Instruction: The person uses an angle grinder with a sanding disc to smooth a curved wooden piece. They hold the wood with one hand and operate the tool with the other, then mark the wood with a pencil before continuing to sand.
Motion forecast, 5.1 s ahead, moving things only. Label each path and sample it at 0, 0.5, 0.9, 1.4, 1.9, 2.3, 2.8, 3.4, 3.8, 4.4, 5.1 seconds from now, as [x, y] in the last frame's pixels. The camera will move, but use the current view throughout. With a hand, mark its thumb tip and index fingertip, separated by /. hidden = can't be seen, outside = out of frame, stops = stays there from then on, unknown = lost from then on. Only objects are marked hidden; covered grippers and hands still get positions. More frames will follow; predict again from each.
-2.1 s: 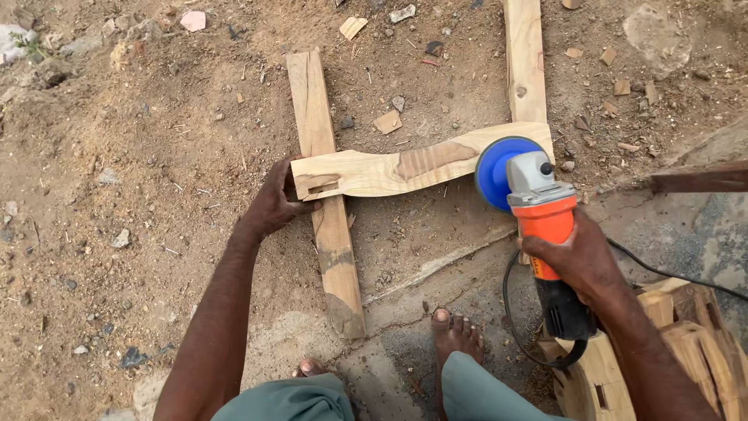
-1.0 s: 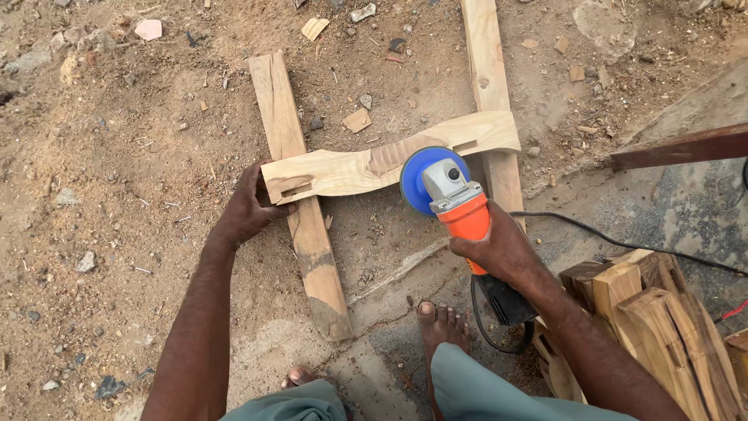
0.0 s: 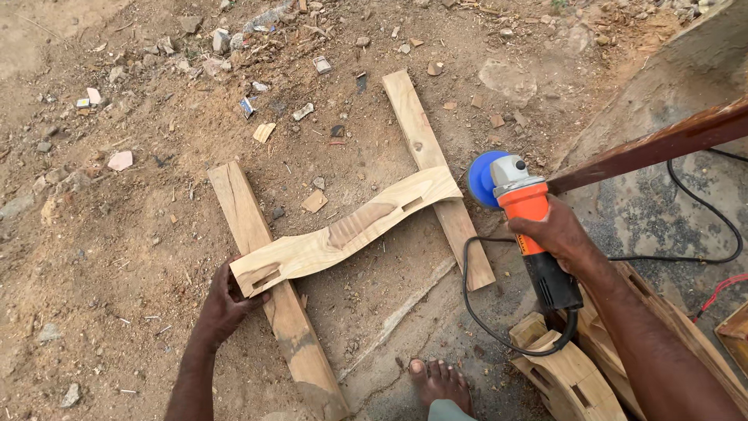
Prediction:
orange angle grinder with blue disc: [525, 206] [387, 260] [402, 248] [454, 218] [373, 253] [399, 244] [429, 230] [489, 206] [506, 218] [366, 281] [421, 261]
left hand: [269, 299]/[237, 257] [276, 294]/[240, 249] [275, 294]/[240, 247] [275, 295]/[241, 248] [276, 292]/[242, 245] [274, 300]/[241, 252] [271, 302]/[237, 259] [268, 306]/[231, 263] [275, 298]/[236, 252] [279, 290]/[241, 241] [276, 291]/[240, 244]
right hand: [506, 224]/[513, 209] [384, 291]/[387, 253] [397, 280]/[403, 245] [442, 245]/[449, 221] [372, 283]/[375, 248] [394, 277]/[400, 239] [423, 259]/[429, 230] [479, 229]/[484, 209] [495, 245]/[498, 225] [363, 311]/[362, 271] [410, 291]/[418, 258]

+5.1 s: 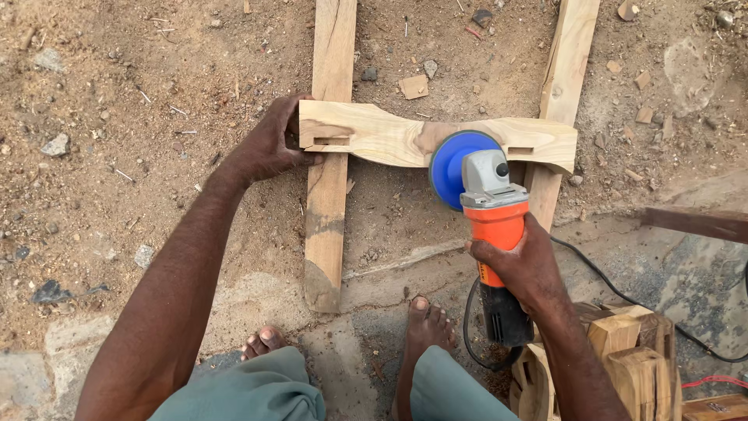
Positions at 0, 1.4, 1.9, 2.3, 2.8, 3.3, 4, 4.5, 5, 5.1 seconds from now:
orange angle grinder with blue disc: [497, 223] [553, 226] [421, 209] [448, 215] [480, 216] [451, 214] [506, 207] [546, 208] [636, 222] [614, 227]
curved wooden piece with slots: [436, 140] [427, 150] [445, 148] [442, 149] [432, 155] [434, 152] [424, 154] [413, 152] [425, 149] [430, 146]
left hand: [322, 166]/[307, 95] [311, 176]/[292, 109] [313, 176]/[297, 106] [312, 177]/[297, 109] [309, 176]/[294, 109] [309, 179]/[293, 112] [308, 178]/[291, 113] [307, 180]/[286, 112] [309, 176]/[287, 109] [316, 173]/[296, 105]
right hand: [471, 246]/[490, 218] [520, 247]/[539, 222] [405, 238]/[428, 200] [429, 244]/[455, 207] [459, 243]/[482, 209] [435, 244]/[460, 206] [487, 236]/[509, 207] [526, 230]/[543, 206] [604, 234]/[621, 219] [583, 242]/[598, 220]

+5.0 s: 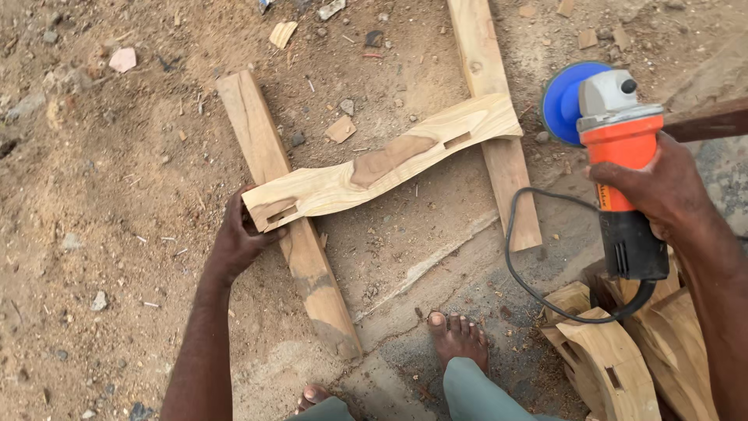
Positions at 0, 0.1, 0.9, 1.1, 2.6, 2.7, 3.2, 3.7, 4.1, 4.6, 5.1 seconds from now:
orange angle grinder with blue disc: [621, 145] [593, 164] [451, 224] [479, 212] [493, 211] [504, 203] [593, 164] [423, 201] [382, 221] [446, 198] [415, 210]
left hand: [287, 235]/[250, 186] [292, 230]/[255, 179] [294, 226]/[259, 171] [295, 225]/[259, 170] [294, 231]/[257, 176] [293, 231]/[255, 176] [292, 234]/[255, 180] [295, 230]/[259, 176] [294, 233]/[259, 179] [291, 234]/[254, 182] [289, 237]/[252, 185]
right hand: [589, 173]/[607, 147] [565, 193]/[577, 161] [441, 256]/[447, 212] [467, 244]/[478, 202] [478, 240]/[487, 202] [489, 235]/[500, 199] [571, 187]/[580, 164] [416, 237]/[427, 192] [375, 256]/[391, 206] [436, 234]/[455, 192] [407, 246]/[423, 200]

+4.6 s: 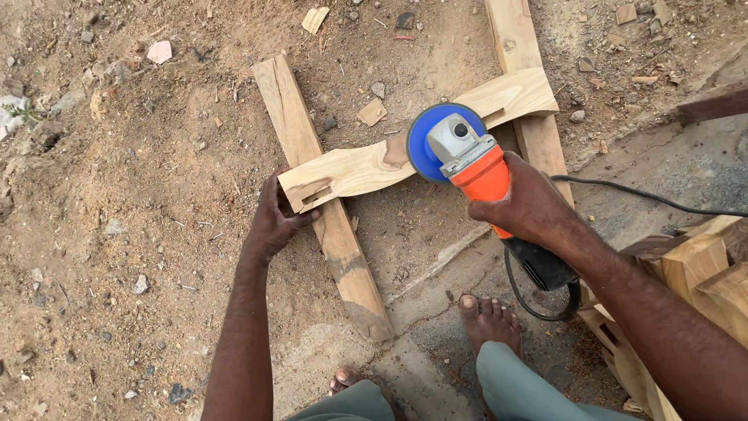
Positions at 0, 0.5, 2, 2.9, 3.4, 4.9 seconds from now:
orange angle grinder with blue disc: [480, 175] [449, 188] [564, 135] [502, 189] [607, 155] [677, 122]
right hand: [471, 211]/[488, 171] [442, 223]/[457, 178] [545, 167]/[557, 140] [489, 221]/[504, 181] [587, 181]/[599, 155] [642, 146]/[655, 126]

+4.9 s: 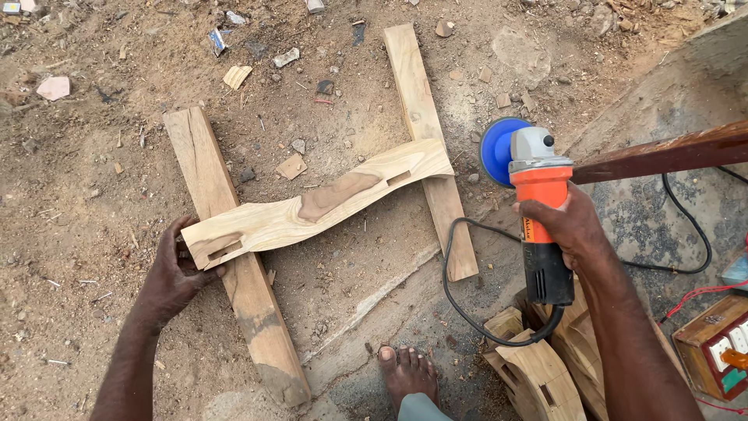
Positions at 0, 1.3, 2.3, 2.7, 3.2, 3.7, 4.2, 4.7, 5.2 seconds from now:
orange angle grinder with blue disc: [541, 191] [521, 218] [476, 240] [469, 242] [417, 279] [336, 272] [289, 259] [276, 260] [308, 257]
curved wooden piece with slots: [324, 201] [356, 205] [322, 183] [319, 182] [319, 183] [319, 180] [324, 179] [327, 180] [328, 187]
left hand: [226, 274]/[187, 217] [281, 269]/[254, 214] [220, 259]/[180, 237] [243, 262]/[192, 212] [246, 261]/[203, 203] [247, 263]/[201, 201] [246, 262]/[205, 203] [245, 268]/[207, 209] [241, 275]/[209, 220]
right hand: [519, 209]/[527, 192] [505, 243]/[510, 214] [462, 268]/[461, 240] [456, 271]/[456, 245] [407, 315]/[412, 280] [327, 308]/[333, 265] [283, 298]/[292, 253] [273, 300]/[281, 253] [302, 294]/[313, 248]

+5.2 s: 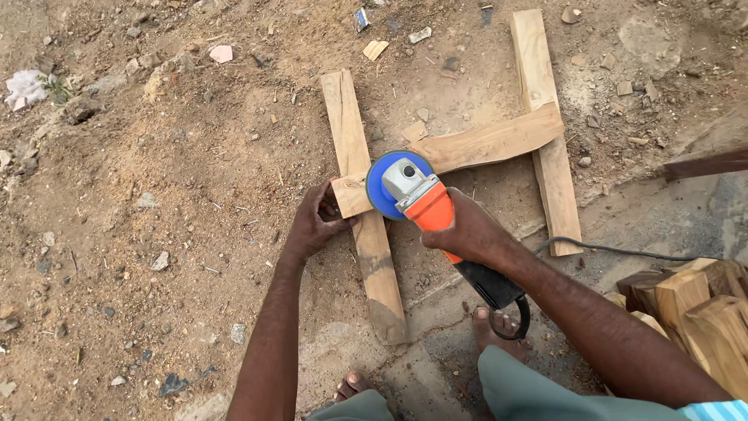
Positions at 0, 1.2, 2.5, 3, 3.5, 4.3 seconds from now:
orange angle grinder with blue disc: [430, 209] [428, 222] [426, 200] [407, 211] [452, 196] [524, 177]
left hand: [359, 225]/[336, 174] [366, 211]/[337, 158] [364, 217]/[337, 167] [359, 222]/[334, 171] [355, 228]/[332, 179] [350, 229]/[324, 185]
right hand: [424, 240]/[432, 204] [422, 253]/[427, 217] [422, 233]/[428, 195] [402, 243]/[411, 204] [445, 226]/[457, 191] [513, 205]/[523, 180]

